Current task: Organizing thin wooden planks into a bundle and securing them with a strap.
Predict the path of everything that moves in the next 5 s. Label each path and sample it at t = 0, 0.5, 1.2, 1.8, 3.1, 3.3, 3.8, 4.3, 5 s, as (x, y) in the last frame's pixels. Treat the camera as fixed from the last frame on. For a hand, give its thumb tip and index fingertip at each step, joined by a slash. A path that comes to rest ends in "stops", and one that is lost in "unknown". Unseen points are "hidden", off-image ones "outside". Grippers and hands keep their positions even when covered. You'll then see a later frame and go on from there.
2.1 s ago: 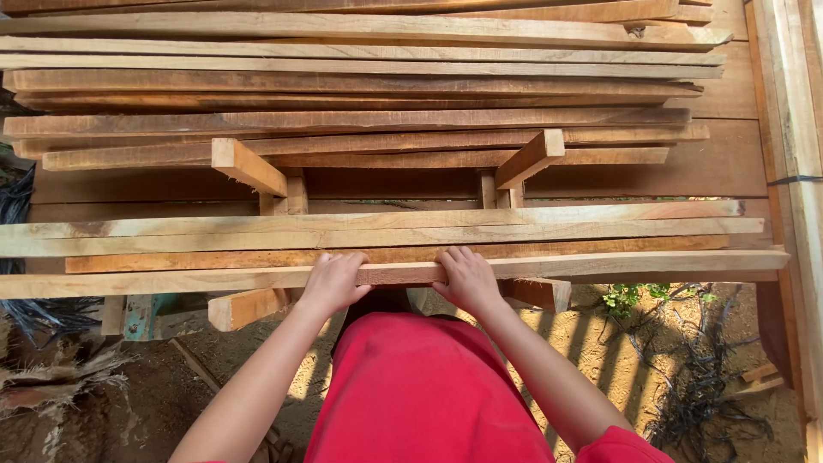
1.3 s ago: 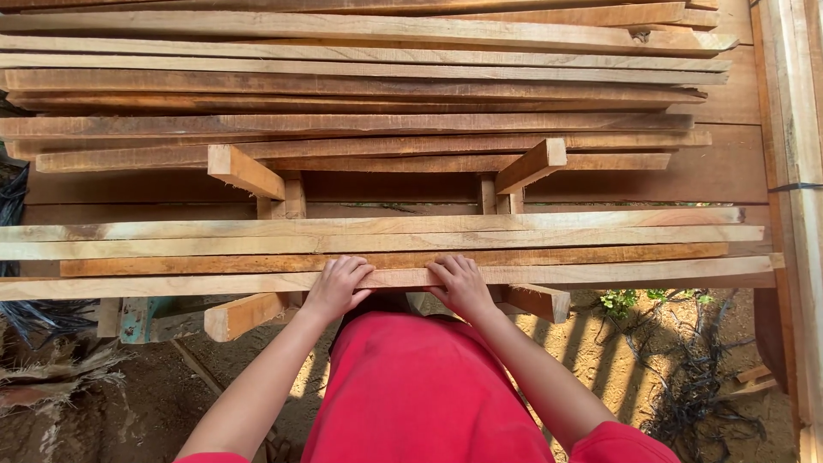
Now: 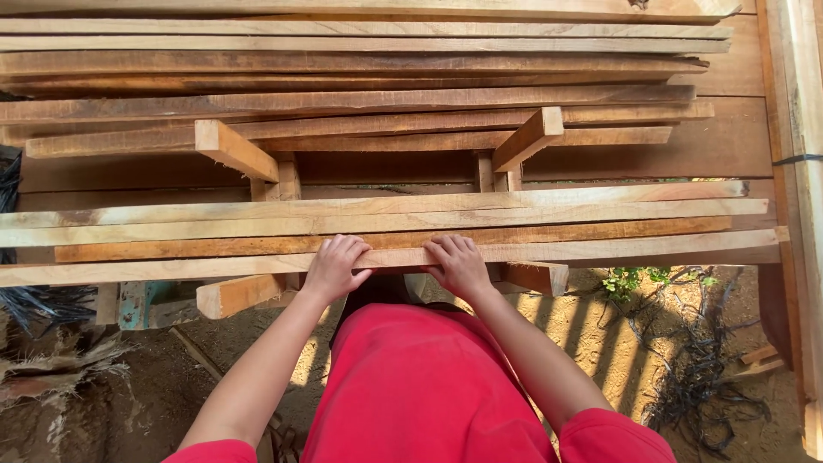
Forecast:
pale thin wooden plank: (386, 28) (386, 28) (386, 28) (357, 40) (397, 156) (391, 168) (383, 189) (385, 197) (393, 218)
left hand: (368, 271)/(367, 248) (376, 234)/(364, 212) (355, 137)/(347, 131) (311, 65)/(292, 43) (366, 172)/(362, 154) (363, 182)/(359, 163) (370, 201)/(369, 184) (367, 195)/(357, 202) (377, 232)/(366, 216)
right hand: (425, 267)/(426, 244) (421, 232)/(428, 216) (413, 129)/(424, 116) (398, 50)/(419, 33) (426, 171)/(434, 149) (415, 182)/(418, 162) (406, 186)/(412, 182) (406, 192)/(420, 194) (422, 229)/(431, 211)

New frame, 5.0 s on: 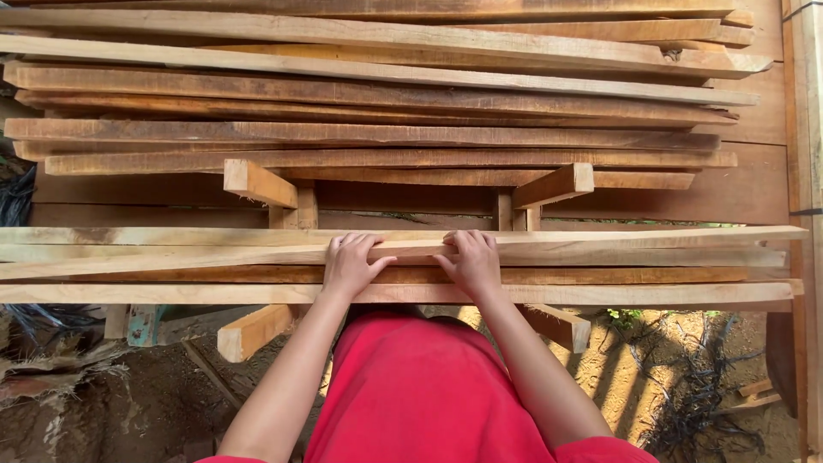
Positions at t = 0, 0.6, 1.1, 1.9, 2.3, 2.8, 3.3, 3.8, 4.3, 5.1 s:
pale thin wooden plank: (409, 247) (406, 268) (409, 267) (409, 267) (408, 268) (401, 269) (404, 268) (407, 267) (407, 254) (405, 269)
left hand: (391, 260)/(382, 242) (396, 287)/(384, 256) (397, 289)/(383, 254) (400, 289)/(383, 256) (392, 300)/(382, 252) (389, 298)/(381, 252) (391, 297)/(383, 255) (398, 285)/(385, 253) (389, 268)/(386, 250) (390, 299)/(384, 255)
right hand: (437, 259)/(447, 243) (431, 276)/(433, 260) (429, 278)/(436, 259) (421, 277)/(426, 256) (421, 275)/(423, 258) (429, 276)/(431, 259) (427, 275)/(430, 258) (428, 276)/(435, 258) (428, 273)/(431, 256) (419, 249)/(432, 258)

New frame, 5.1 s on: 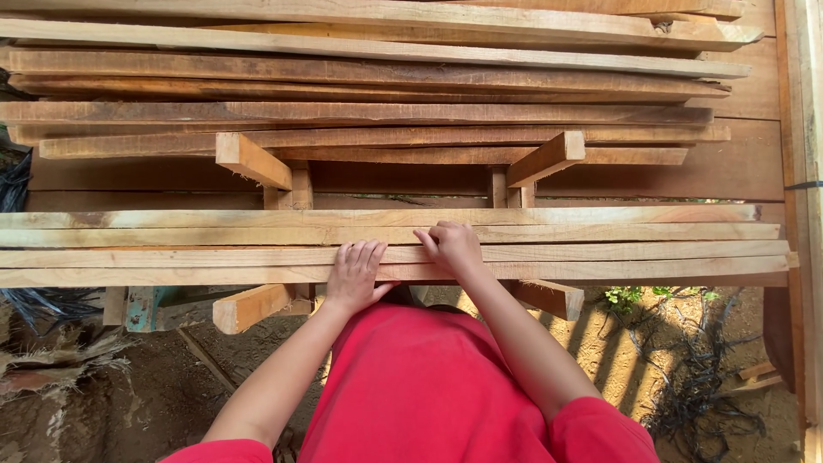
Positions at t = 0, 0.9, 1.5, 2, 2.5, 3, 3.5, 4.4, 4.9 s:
pale cream wooden plank: (392, 51) (392, 51) (392, 51) (395, 56) (399, 59) (425, 146) (409, 178) (406, 212) (409, 207)
left hand: (391, 286)/(383, 242) (392, 286)/(382, 245) (394, 214)/(383, 197) (316, 71)/(302, 47) (325, 64)/(317, 54) (382, 160)/(375, 144) (379, 188)/(381, 175) (388, 208)/(378, 214) (384, 219)/(373, 202)
right hand: (419, 234)/(432, 243) (410, 224)/(428, 210) (414, 197)/(428, 191) (425, 71)/(440, 46) (467, 62)/(486, 44) (462, 152)/(499, 166) (435, 182)/(455, 182) (430, 210)/(440, 211) (433, 217)/(446, 200)

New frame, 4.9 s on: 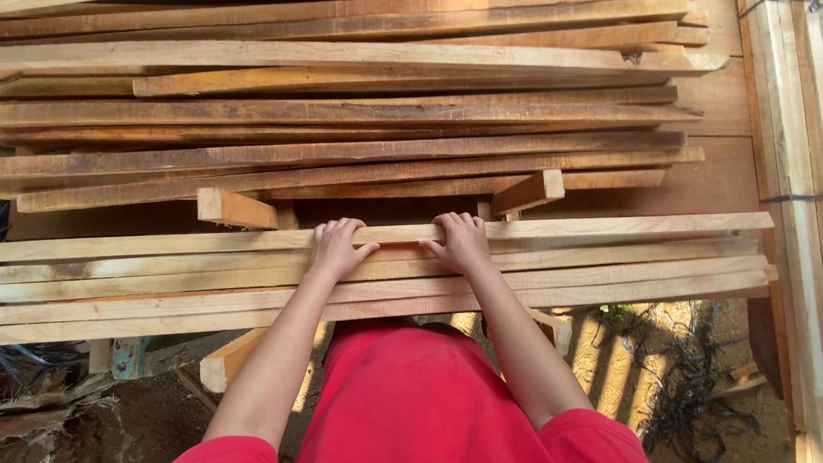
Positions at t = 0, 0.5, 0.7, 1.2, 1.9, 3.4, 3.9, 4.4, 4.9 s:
pale cream wooden plank: (399, 233) (396, 244) (397, 244) (398, 246) (400, 250) (396, 263) (397, 253) (399, 261) (395, 262)
left hand: (374, 247)/(363, 229) (370, 255)/(366, 243) (375, 261)/(367, 241) (376, 262)/(371, 241) (378, 266)/(374, 245) (384, 283)/(370, 257) (387, 285)/(369, 251) (389, 284)/(372, 253) (394, 292)/(372, 253)
right hand: (423, 243)/(435, 225) (425, 255)/(431, 241) (425, 259)/(432, 243) (429, 259)/(428, 239) (431, 263)/(431, 243) (422, 274)/(434, 255) (417, 266)/(425, 248) stops

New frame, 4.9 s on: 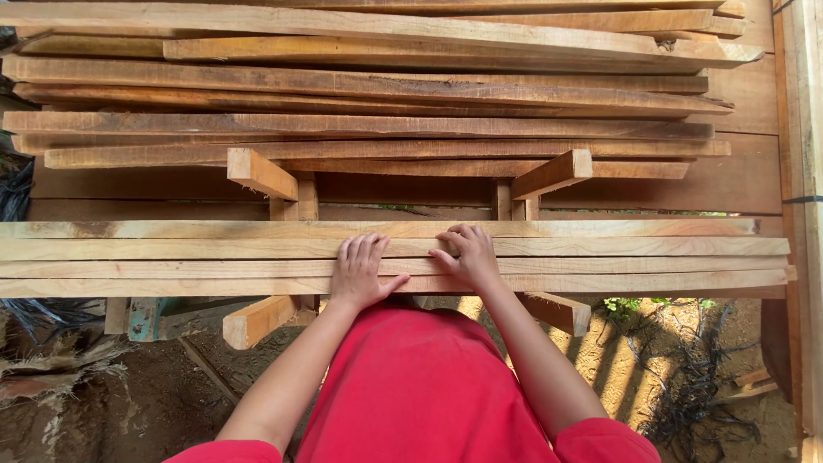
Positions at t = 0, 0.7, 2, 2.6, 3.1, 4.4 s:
left hand: (406, 277)/(387, 237) (407, 277)/(388, 234) (415, 280)/(394, 238) (409, 294)/(392, 239) (409, 295)/(391, 238) (389, 254)/(376, 244)

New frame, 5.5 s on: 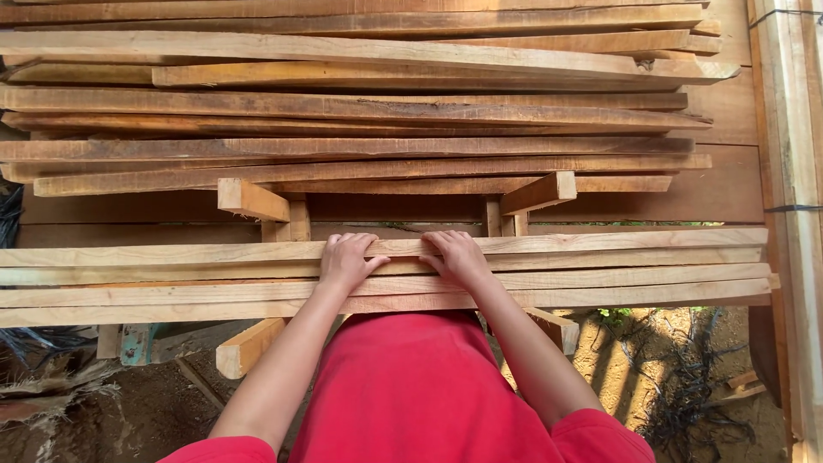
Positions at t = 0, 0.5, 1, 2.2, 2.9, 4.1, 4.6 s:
knotted plank with pointed end: (391, 53) (391, 53) (391, 53) (366, 26) (400, 82) (391, 246) (392, 264)
left hand: (384, 260)/(375, 240) (387, 256)/(376, 243) (389, 255)/(378, 246) (312, 59)/(299, 32) (391, 117)/(378, 78) (374, 261)/(373, 239) (378, 279)/(373, 257)
right hand: (424, 259)/(425, 236) (414, 256)/(422, 241) (414, 255)/(427, 243) (409, 62)/(419, 31) (417, 118)/(434, 86) (416, 263)/(416, 240) (413, 277)/(412, 257)

